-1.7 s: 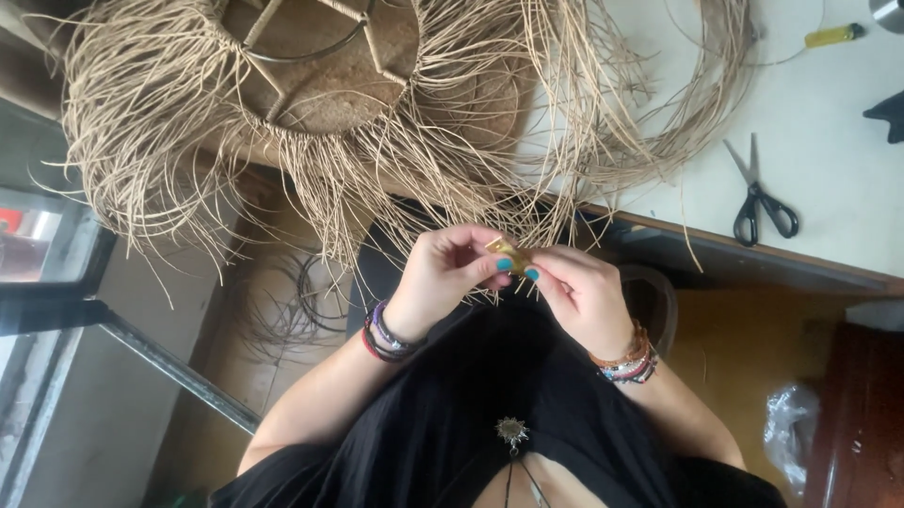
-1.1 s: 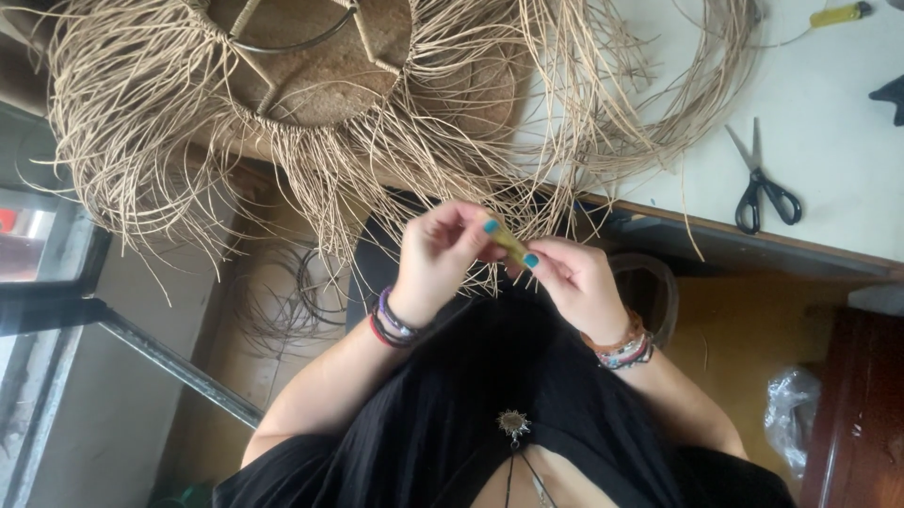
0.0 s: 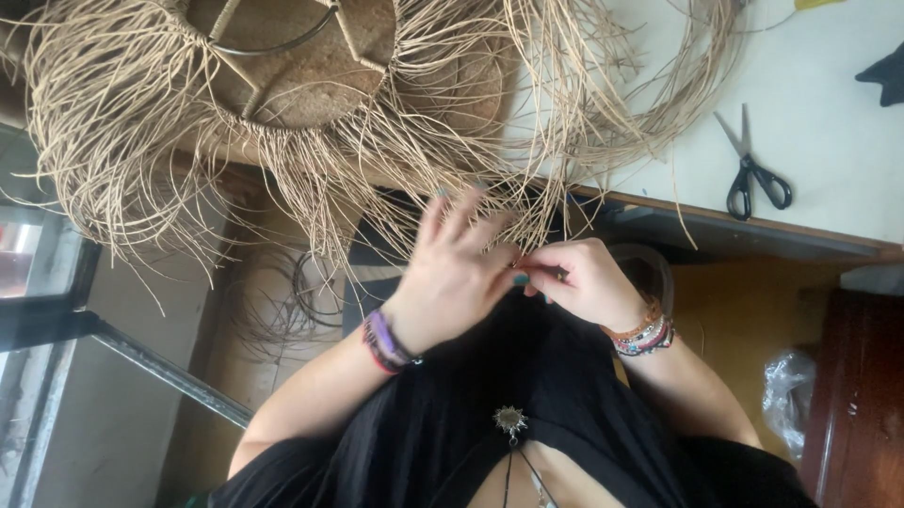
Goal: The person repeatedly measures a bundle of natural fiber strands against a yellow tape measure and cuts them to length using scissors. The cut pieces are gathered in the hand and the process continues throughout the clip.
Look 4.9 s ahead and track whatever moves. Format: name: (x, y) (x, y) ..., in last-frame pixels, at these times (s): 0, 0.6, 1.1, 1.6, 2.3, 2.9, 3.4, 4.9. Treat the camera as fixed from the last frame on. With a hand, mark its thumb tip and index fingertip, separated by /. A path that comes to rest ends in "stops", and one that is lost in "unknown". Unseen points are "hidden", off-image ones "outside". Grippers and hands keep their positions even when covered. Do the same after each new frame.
yellow tape measure: (451, 240) (458, 264) (387, 265) (486, 269) (571, 277) (617, 296) (658, 286) (684, 280)
small bundle of tan fiber strands: hidden (456, 254) (470, 258) (484, 261) (533, 283) (577, 302) (605, 289) hidden
left hand: (510, 270)/(503, 246) (354, 250)/(351, 254) (513, 274)/(506, 268) (374, 255)/(382, 256) (527, 272)/(518, 278) (539, 276)/(549, 269) (552, 279)/(552, 285) (559, 283)/(560, 288)
right hand: (528, 274)/(520, 273) (580, 272)/(568, 273) (530, 277)/(518, 279) (598, 277)/(585, 283) (600, 284)/(587, 287) (633, 306)/(619, 309) (691, 308)/(673, 303) (698, 305)/(683, 296)

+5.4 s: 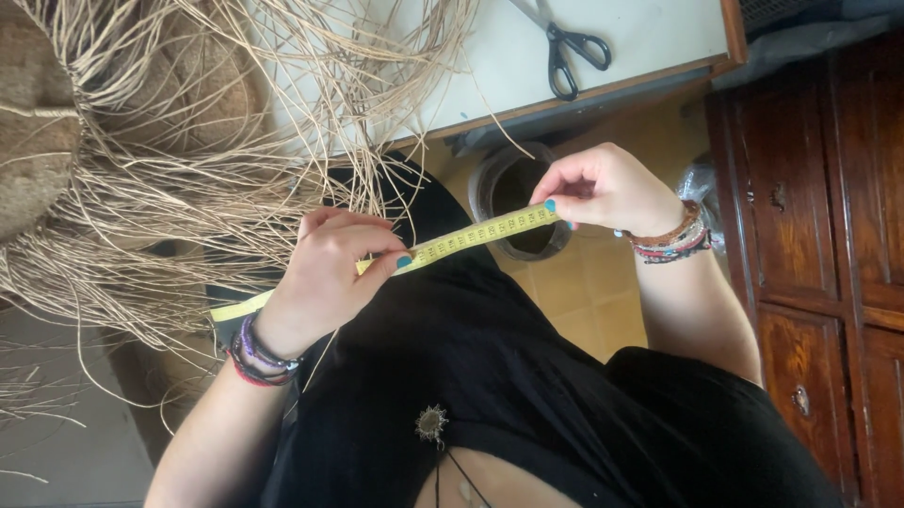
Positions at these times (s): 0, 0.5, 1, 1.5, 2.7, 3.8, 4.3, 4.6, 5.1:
black-handled scissors: (555, 35) (555, 35) (555, 35) (555, 35) (517, 212) (356, 268) (499, 89) (506, 73) (483, 77)
yellow tape measure: (469, 237) (472, 237) (187, 344) stops
small bundle of tan fiber strands: hidden hidden (486, 229) (467, 200) (370, 171) (328, 253) (363, 231) (374, 252) (372, 185)
left hand: (401, 256)/(400, 259) (409, 255)/(413, 263) (479, 245)/(484, 227) (466, 209)/(446, 204) (338, 186)/(369, 203) (325, 262)/(351, 291) (356, 244)/(378, 258) (366, 263)/(386, 280) (341, 204)/(355, 190)
right hand: (548, 207)/(533, 205) (544, 203)/(535, 199) (540, 202)/(529, 198) (489, 189)/(481, 189) (498, 251)/(489, 213) (391, 308)/(398, 285) (501, 141)/(511, 104) (526, 102)/(529, 88) (392, 197)/(373, 215)

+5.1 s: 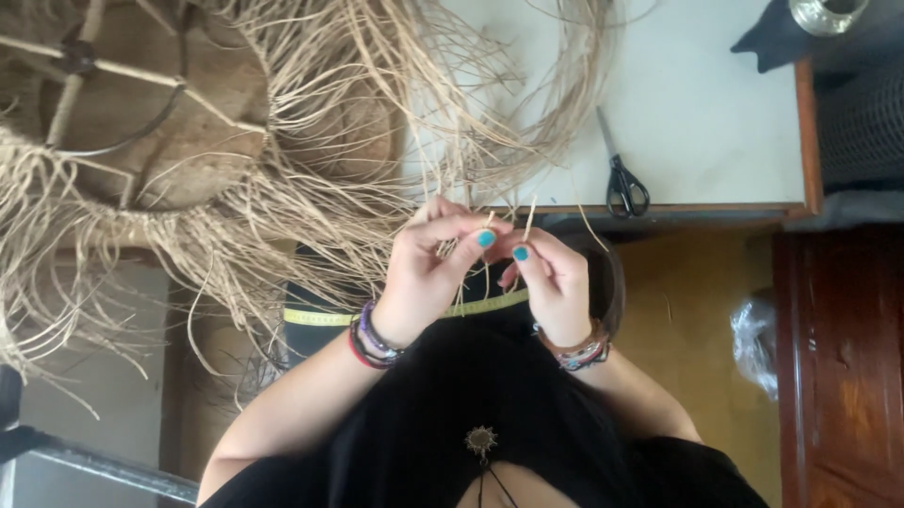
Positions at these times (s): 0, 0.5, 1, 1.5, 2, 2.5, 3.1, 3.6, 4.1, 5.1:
small bundle of tan fiber strands: (508, 226) (492, 228) (445, 228) (483, 282) (482, 250) (509, 281) (487, 257) (528, 284) (500, 287) (560, 263)
left hand: (486, 234)/(501, 225) (499, 240)/(502, 228) (359, 175)/(371, 175) (361, 221)/(327, 181) (349, 251)/(357, 268) (467, 316)/(469, 263) (359, 250)/(362, 253) (527, 302)/(512, 288) (428, 289)/(426, 289) (523, 270)/(526, 273)
right hand: (517, 240)/(493, 251) (488, 260)/(480, 290) (530, 275)/(518, 285) (543, 287)/(538, 301) (601, 273)/(585, 279) (546, 281)/(541, 286) (600, 278)/(585, 278) (532, 289)/(539, 297) (579, 290)/(567, 292) (598, 236)/(592, 223)

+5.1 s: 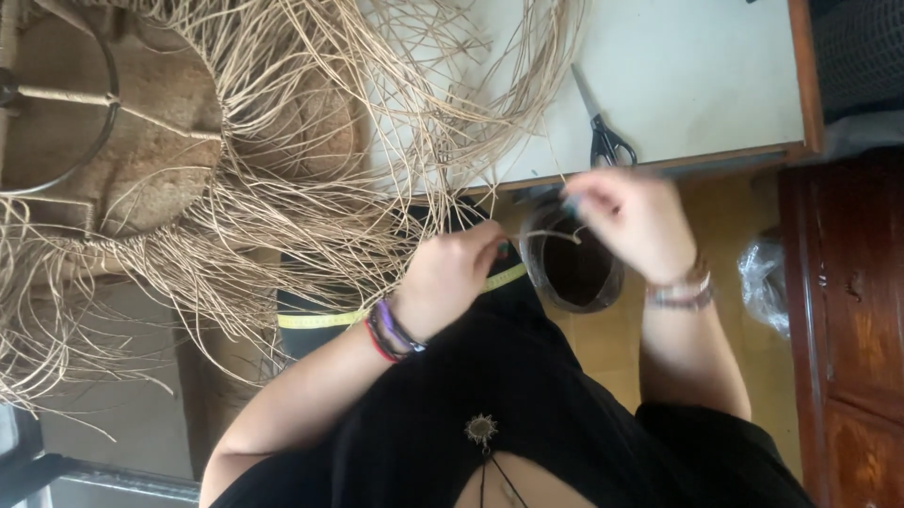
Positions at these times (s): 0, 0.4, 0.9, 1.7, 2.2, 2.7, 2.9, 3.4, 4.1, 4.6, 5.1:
black-handled scissors: (599, 127) (600, 146) (558, 283) (521, 281) (614, 124) (599, 117) stops
small bundle of tan fiber strands: (537, 234) (500, 226) (484, 213) (494, 290) (498, 289) (455, 230) (434, 172) (459, 185) (340, 221) (498, 241) (408, 230)
left hand: (499, 246)/(502, 249) (469, 236)/(475, 255) (450, 233)/(459, 245) (483, 292)/(484, 316) (480, 296)/(486, 309) (441, 239)/(456, 260) (432, 191)/(452, 193) (447, 203)/(470, 199) (130, 193)/(143, 180) (463, 258)/(472, 258) (190, 274)/(201, 267)
right hand: (577, 200)/(569, 187) (610, 191)/(622, 154) (570, 335)/(544, 296) (527, 329)/(526, 314) (616, 160)/(630, 134) (527, 223)/(514, 252) (499, 211)/(482, 211) (464, 220)/(447, 229) (545, 242)/(537, 246) (503, 244)/(510, 254) (600, 220)/(583, 229)

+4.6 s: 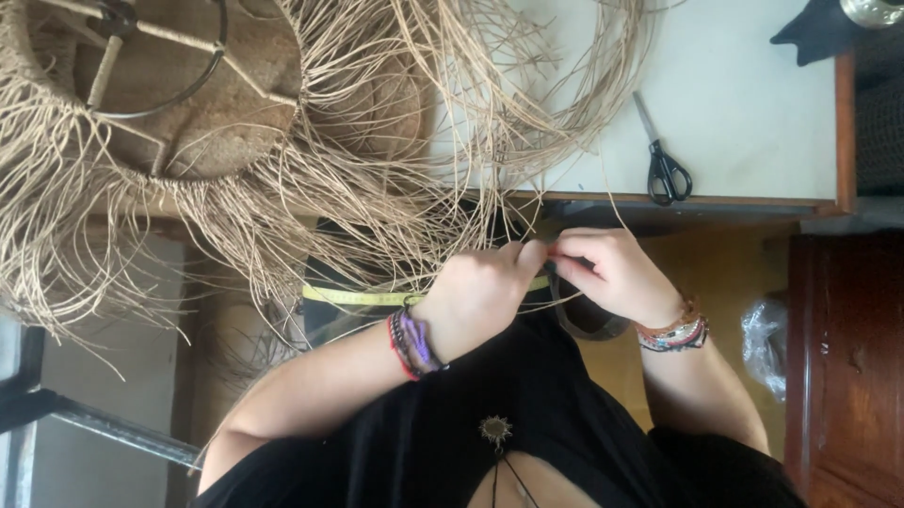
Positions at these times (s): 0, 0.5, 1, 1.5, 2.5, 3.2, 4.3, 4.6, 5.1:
black-handled scissors: (658, 151) (658, 151) (658, 151) (658, 151) (658, 151) (653, 169) (567, 257) (567, 259) (578, 279)
small bundle of tan fiber strands: (549, 254) (465, 231) (556, 261) (498, 225) (551, 261) (572, 244) (548, 235) (544, 244) (549, 270)
left hand: (516, 264)/(525, 266) (253, 239)/(263, 234) (546, 273)/(541, 258) (321, 214)/(319, 202) (510, 273)/(508, 258) (537, 254)/(537, 270) (517, 252)/(514, 283) (524, 255)/(528, 283) (538, 282)/(537, 302)
right hand: (552, 259)/(557, 269) (648, 249)/(630, 256) (569, 258)/(564, 269) (659, 252)/(640, 253) (606, 262)/(599, 269) (656, 210)/(669, 180) (546, 304)/(540, 264) (546, 314)/(542, 278) (565, 327)/(557, 313)

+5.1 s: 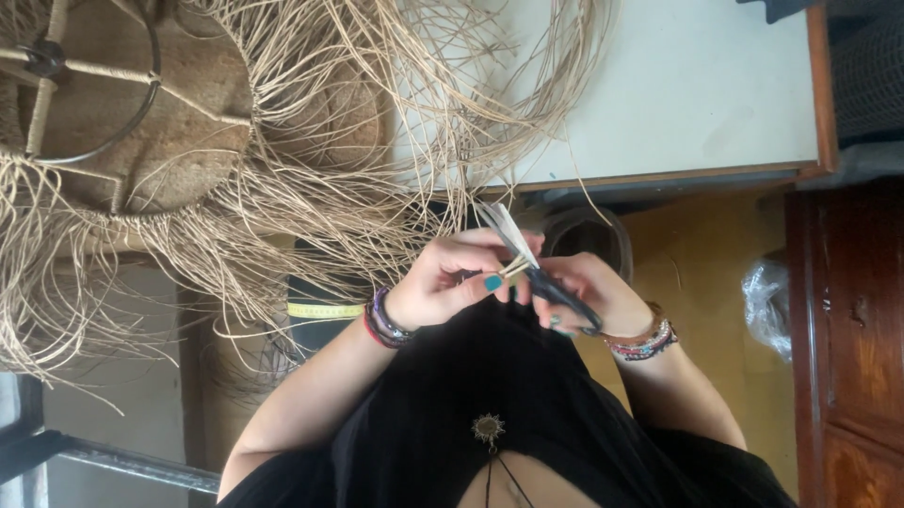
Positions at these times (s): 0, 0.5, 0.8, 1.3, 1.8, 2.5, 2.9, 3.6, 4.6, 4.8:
black-handled scissors: (537, 277) (637, 142) (628, 134) stops
small bundle of tan fiber strands: (514, 267) (523, 273) (522, 284) (485, 180) (500, 186) (491, 236) (527, 244) (439, 221) (451, 218) (519, 260)
left hand: (503, 280)/(506, 300) (509, 288)/(514, 304) (504, 296)/(508, 317) (478, 198)/(503, 198) (488, 198)/(511, 209) (274, 170)/(172, 154) (498, 257)/(510, 230) (229, 242)/(236, 236) (283, 255)/(277, 243) (501, 311)/(473, 213)
right hand: (539, 321)/(533, 307) (641, 174)/(652, 152) (615, 170)/(591, 154) (504, 229)/(490, 225) (500, 228)/(483, 226) (548, 244)/(538, 252) (531, 249)/(538, 261) (608, 257)/(599, 256) (614, 256)/(607, 257) (545, 264)/(547, 266)

